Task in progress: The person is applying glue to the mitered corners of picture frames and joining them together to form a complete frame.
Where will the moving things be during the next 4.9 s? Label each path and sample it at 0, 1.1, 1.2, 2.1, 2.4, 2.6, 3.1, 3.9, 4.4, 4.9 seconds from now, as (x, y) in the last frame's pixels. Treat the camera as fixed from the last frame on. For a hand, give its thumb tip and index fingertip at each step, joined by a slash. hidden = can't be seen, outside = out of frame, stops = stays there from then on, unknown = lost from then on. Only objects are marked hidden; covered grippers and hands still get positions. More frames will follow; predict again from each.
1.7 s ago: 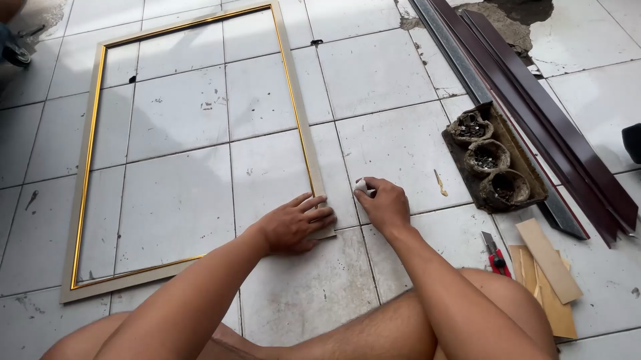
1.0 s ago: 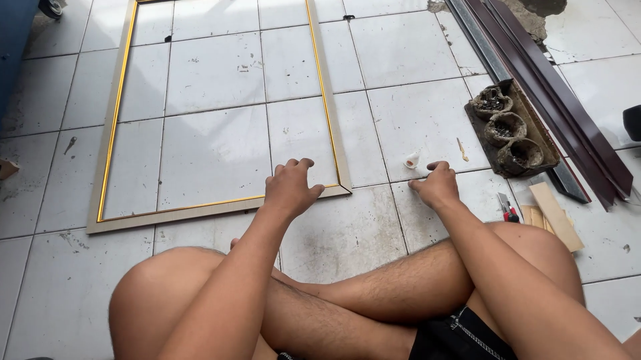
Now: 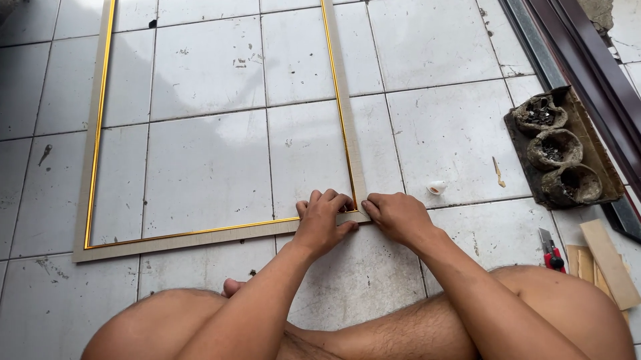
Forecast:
left hand: (353, 225)/(351, 209) (356, 223)/(350, 209) (358, 222)/(349, 207) (359, 226)/(366, 192) (361, 225)/(363, 194) (361, 224)/(363, 194) (361, 223)/(367, 190) (360, 222)/(370, 188) (361, 223)/(368, 191) (361, 223)/(367, 193)
right hand: (367, 200)/(373, 214) (367, 200)/(376, 216) (367, 200)/(376, 216) (366, 198)/(375, 212) (368, 201)/(376, 216) (378, 206)/(380, 228) (372, 206)/(371, 227) stops

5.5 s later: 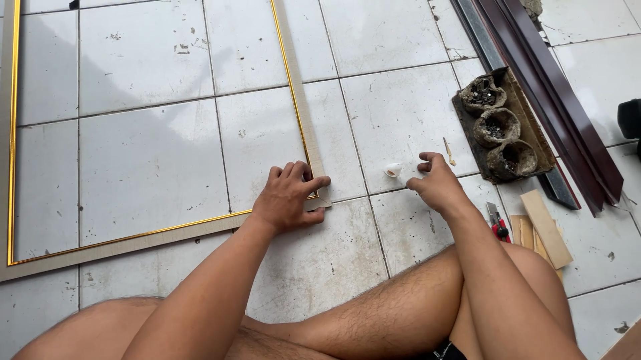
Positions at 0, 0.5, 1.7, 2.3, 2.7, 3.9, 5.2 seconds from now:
small white glue bottle: (394, 171) (354, 207) (350, 214) (351, 215) (351, 214) (392, 155) (392, 155)
right hand: (413, 186)/(426, 159) (349, 213)/(354, 209) (348, 221)/(352, 218) (348, 221)/(352, 219) (347, 220)/(351, 219) (329, 200)/(347, 187) (345, 203)/(349, 188)

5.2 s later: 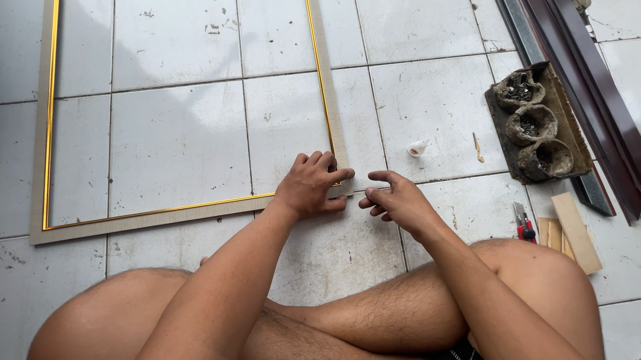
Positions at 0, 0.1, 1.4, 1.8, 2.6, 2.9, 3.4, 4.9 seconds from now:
beige picture frame with gold trim: (324, 69) (323, 68) (321, 55) (324, 65) stops
small white glue bottle: (418, 149) (418, 149) (418, 149) (371, 183) (363, 194) (364, 195) (364, 194) (414, 149)
right hand: (368, 194)/(371, 179) (410, 155)/(407, 160) (405, 164)/(441, 135) (368, 193)/(367, 182) (361, 201)/(367, 193) (361, 201)/(367, 194) (359, 200)/(367, 197) (407, 156)/(415, 144)

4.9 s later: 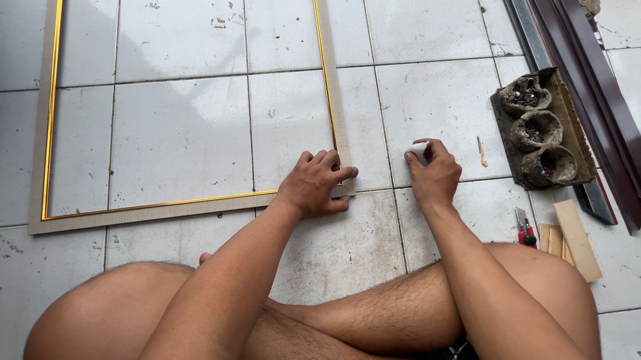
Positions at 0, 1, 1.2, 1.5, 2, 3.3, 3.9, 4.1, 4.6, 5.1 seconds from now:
beige picture frame with gold trim: (330, 67) (331, 68) (331, 68) (330, 69) (330, 69) (331, 69) (334, 67) (334, 66) (332, 54) (337, 38)
small white glue bottle: (419, 151) (417, 152) (417, 152) (417, 152) (417, 152) (417, 152) (417, 152) (417, 152) (417, 152) (432, 140)
left hand: (345, 199)/(351, 176) (346, 198)/(351, 174) (347, 198)/(350, 174) (346, 199)/(350, 174) (346, 198)/(350, 174) (357, 195)/(350, 174) (356, 196)/(349, 174) (353, 200)/(353, 175) (349, 124)/(319, 110) (351, 111)/(325, 93)
right hand: (411, 158)/(419, 146) (358, 187)/(373, 168) (354, 191)/(369, 170) (374, 173)/(373, 167) (384, 146)/(377, 185) (377, 147)/(373, 183) (380, 146)/(378, 182) (452, 127)/(436, 156) (408, 164)/(431, 137) (425, 143)/(426, 136)

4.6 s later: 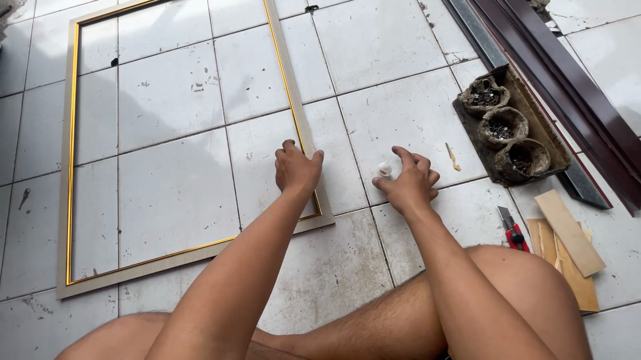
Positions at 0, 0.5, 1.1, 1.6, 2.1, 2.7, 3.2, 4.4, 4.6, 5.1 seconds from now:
beige picture frame with gold trim: (292, 95) (294, 81) (313, 19) (315, 84) (327, 80) (277, 145) (272, 152) (183, 9) (194, 8) outside
small white glue bottle: (386, 169) (395, 156) (437, 151) (396, 151) (392, 153) (367, 174) (368, 166) (370, 158) stops
left hand: (320, 153)/(292, 145) (320, 141)/(295, 129) (351, 83)/(321, 68) (338, 149)/(317, 129) (317, 160)/(307, 135) (205, 226)/(211, 192) (295, 140)/(303, 119) (328, 145)/(313, 119) (328, 150)/(318, 122) (283, 190)/(295, 157)
right hand: (377, 182)/(397, 152) (387, 160)/(389, 153) (426, 154)/(426, 145) (390, 155)/(391, 146) (386, 158)/(387, 149) (361, 179)/(361, 171) (362, 170)/(365, 161) (363, 159)/(365, 151) stops

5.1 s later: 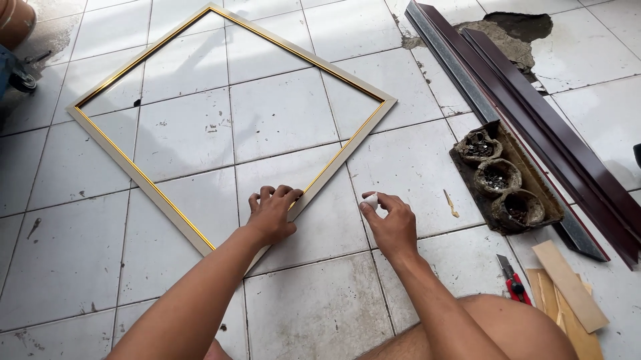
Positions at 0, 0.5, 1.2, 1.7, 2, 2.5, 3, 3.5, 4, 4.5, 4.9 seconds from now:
beige picture frame with gold trim: (144, 54) (95, 175) (93, 180) (60, 195) (59, 195) (59, 198) (60, 199) stops
small white glue bottle: (371, 201) (372, 205) (375, 198) (363, 214) (347, 223) (344, 227) stops
left hand: (286, 227)/(298, 195) (242, 252)/(234, 232) (344, 222)/(343, 188) (319, 261)/(325, 224) (316, 260)/(325, 222) (317, 264)/(326, 221) stops
right hand: (365, 203)/(366, 195) (367, 209)/(369, 199) (369, 202)/(373, 194) (358, 219)/(360, 208) (335, 229)/(343, 227) (332, 232)/(339, 235) stops

